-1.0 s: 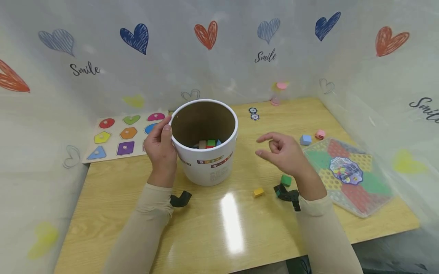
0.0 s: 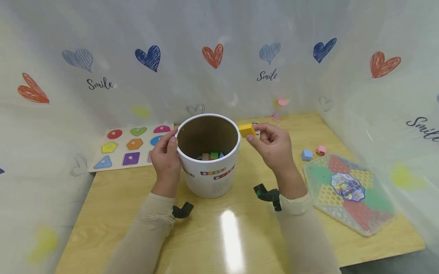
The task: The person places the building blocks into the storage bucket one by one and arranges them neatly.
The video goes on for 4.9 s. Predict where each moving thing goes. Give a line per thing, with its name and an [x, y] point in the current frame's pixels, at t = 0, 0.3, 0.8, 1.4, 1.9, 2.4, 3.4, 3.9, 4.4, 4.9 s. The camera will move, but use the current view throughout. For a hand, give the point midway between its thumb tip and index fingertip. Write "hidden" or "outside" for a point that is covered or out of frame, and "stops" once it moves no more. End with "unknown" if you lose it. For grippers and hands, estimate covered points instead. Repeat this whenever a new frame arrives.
yellow block: [247, 130] [238, 137] [233, 138] hidden hidden hidden hidden hidden hidden hidden
green cube block: [288, 192] [288, 192] [288, 192] [288, 192] [288, 194] [260, 142] hidden hidden hidden hidden
light blue cube block: [284, 209] [284, 209] [284, 209] [284, 209] [284, 209] [284, 209] [284, 209] [285, 206] [276, 183] [236, 129]
right hand: [248, 135] [239, 141] [238, 142] [264, 143] [288, 196] [260, 146] [262, 139] [285, 207] [276, 181] [238, 132]

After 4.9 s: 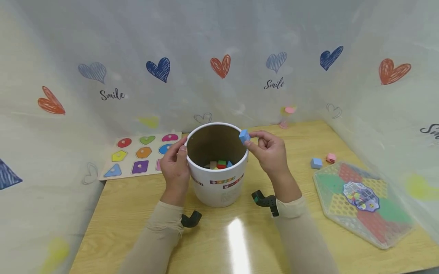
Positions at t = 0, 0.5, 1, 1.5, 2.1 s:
light blue cube block: [244, 137] [239, 146] hidden hidden hidden
light blue cube block: [316, 163] [316, 163] [317, 162] [317, 162] [261, 138]
right hand: [247, 139] [256, 135] [310, 147] [318, 165] [260, 140]

